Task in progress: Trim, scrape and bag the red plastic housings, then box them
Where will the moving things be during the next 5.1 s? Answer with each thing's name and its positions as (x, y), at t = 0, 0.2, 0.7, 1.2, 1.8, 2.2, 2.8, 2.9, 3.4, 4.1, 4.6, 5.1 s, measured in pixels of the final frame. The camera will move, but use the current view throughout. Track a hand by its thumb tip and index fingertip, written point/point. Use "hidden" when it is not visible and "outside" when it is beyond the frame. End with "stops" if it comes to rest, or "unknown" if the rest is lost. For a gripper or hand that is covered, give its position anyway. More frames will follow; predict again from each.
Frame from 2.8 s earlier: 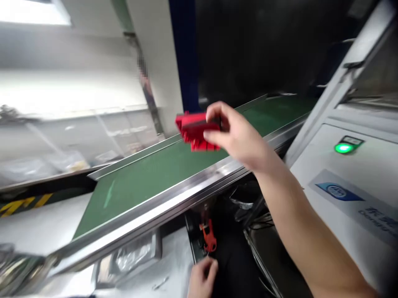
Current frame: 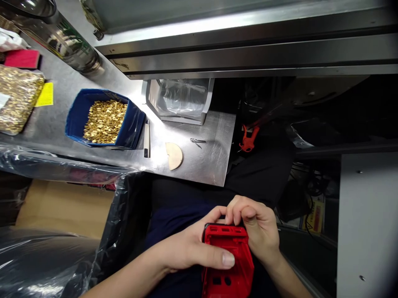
red plastic housing with black trim: (228, 262) (224, 258) (219, 255) (217, 252) (214, 251) (202, 240) (201, 245) (203, 244) (207, 242) (207, 249) stops
small metal nail clipper: (198, 142) (198, 142) (198, 142) (198, 142) (198, 142) (198, 142) (206, 158) (212, 158) (207, 216) (207, 217) (202, 216) (209, 160)
left hand: (237, 270)/(234, 227) (233, 265)/(234, 223) (228, 257)/(230, 219) (223, 248)/(230, 210) (217, 244)/(227, 205) (199, 222)/(213, 199) (190, 250)/(211, 200) (193, 247)/(210, 199) (208, 248)/(213, 199) (203, 237)/(216, 202) (210, 239)/(217, 202) (205, 243)/(218, 204)
right hand: (247, 211)/(236, 229) (247, 207)/(238, 225) (243, 211)/(230, 223) (242, 204)/(229, 218) (238, 204)/(220, 209) (222, 162)/(219, 164) (206, 161)/(208, 159) (212, 166)/(213, 164) (211, 228)/(206, 217) (220, 230)/(209, 219) (217, 229)/(205, 219) (206, 163)/(208, 157)

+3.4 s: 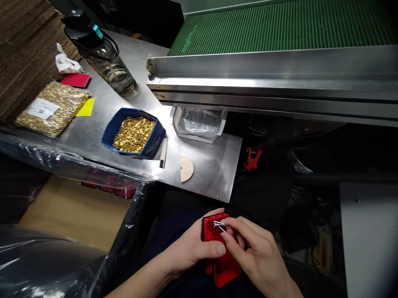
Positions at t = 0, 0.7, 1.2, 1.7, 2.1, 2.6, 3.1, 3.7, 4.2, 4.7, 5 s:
red plastic housing with black trim: (220, 250) (220, 256) (220, 257) (220, 256) (218, 244) (239, 258) (272, 282) (273, 272) (208, 261) (199, 260) (200, 261)
small metal nail clipper: (220, 225) (220, 226) (216, 225) (219, 174) (205, 164) stops
left hand: (223, 252)/(224, 212) (220, 240)/(226, 215) (225, 244)/(226, 215) (222, 245)/(228, 215) (225, 241)/(220, 214) (259, 290)/(242, 221) (288, 297)/(281, 263) (256, 235)/(269, 226) (192, 233)/(211, 227) (182, 233)/(204, 228) (183, 235)/(206, 230)
right hand: (224, 237)/(219, 225) (232, 239)/(224, 226) (230, 237)/(219, 227) (217, 178)/(218, 172) (226, 187)/(224, 186) outside/(249, 277) (265, 237)/(251, 231) (268, 243)/(255, 235) (237, 228)/(226, 229) (223, 231)/(219, 243) (224, 232)/(220, 242)

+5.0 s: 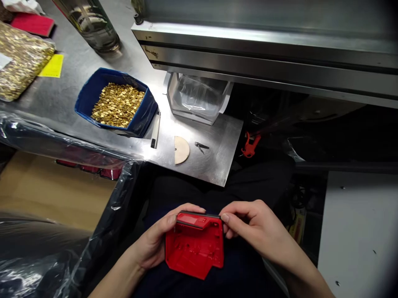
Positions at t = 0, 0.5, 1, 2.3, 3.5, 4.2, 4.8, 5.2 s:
red plastic housing with black trim: (195, 244) (206, 244) (205, 241) (212, 240) (209, 254) (213, 255) (215, 255) (214, 246)
left hand: (176, 218)/(201, 212) (179, 237)/(206, 214) (174, 255)/(205, 222) (221, 279)/(211, 199) (214, 255)/(236, 229) (218, 255)/(237, 231) (219, 250)/(237, 224) (210, 237)/(228, 206)
right hand: (221, 215)/(215, 225) (226, 213)/(226, 223) (223, 246)/(217, 226) (231, 229)/(227, 236) (228, 225)/(225, 227) (232, 225)/(230, 227) (236, 207)/(244, 215) (241, 194)/(238, 184)

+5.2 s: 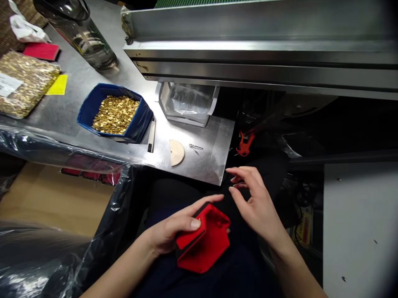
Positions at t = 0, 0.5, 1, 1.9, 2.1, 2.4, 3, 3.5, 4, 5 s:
red plastic housing with black trim: (204, 238) (194, 214) (184, 205) (199, 194) (197, 198) (186, 209) (181, 192) (185, 189) (189, 190) (205, 196)
left hand: (199, 228)/(220, 201) (178, 195)/(191, 180) (168, 184)/(188, 172) (184, 169)/(203, 163) (180, 172)/(202, 165) (176, 178)/(197, 173) (165, 184)/(175, 169) (167, 173)/(182, 168) (175, 174)/(185, 168) (211, 217)/(202, 171)
right hand: (230, 189)/(227, 179) (196, 247)/(194, 218) (184, 232)/(178, 230) (229, 188)/(225, 177) (228, 186)/(223, 178) (217, 200)/(211, 193) (192, 207)/(191, 202) (193, 204)/(188, 199) (197, 205)/(193, 204) (211, 198)/(201, 188)

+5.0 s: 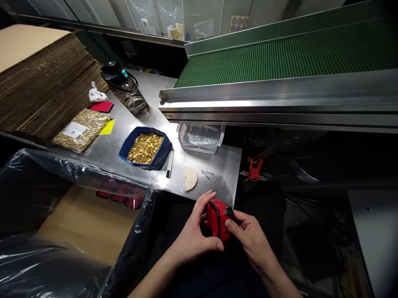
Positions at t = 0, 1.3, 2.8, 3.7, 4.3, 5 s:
red plastic housing with black trim: (219, 220) (198, 218) (206, 209) (207, 226) (177, 211) (176, 202)
left hand: (225, 241)/(216, 196) (175, 204)/(205, 192) (186, 200)/(217, 204) (188, 213)/(205, 201) (153, 214)/(178, 191) (158, 187)/(186, 181)
right hand: (225, 222)/(215, 213) (236, 220)/(230, 215) (222, 230)/(213, 220) (218, 209)/(209, 207) (187, 214)/(185, 207) (212, 191)/(213, 191)

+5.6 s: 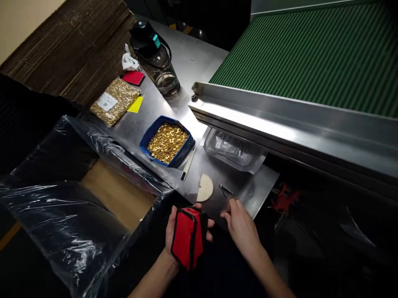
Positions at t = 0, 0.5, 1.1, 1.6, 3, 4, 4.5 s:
red plastic housing with black trim: (189, 238) (185, 281) (200, 294) outside outside outside (206, 295)
beige half-disc scraper: (205, 187) (211, 226) outside outside outside outside (221, 289)
left hand: (178, 208)/(201, 210) (170, 249)/(193, 244) (194, 257)/(208, 255) (204, 263)/(215, 266) (205, 259)/(216, 265) stops
right hand: (228, 213)/(227, 214) (199, 193)/(205, 184) outside outside outside outside outside

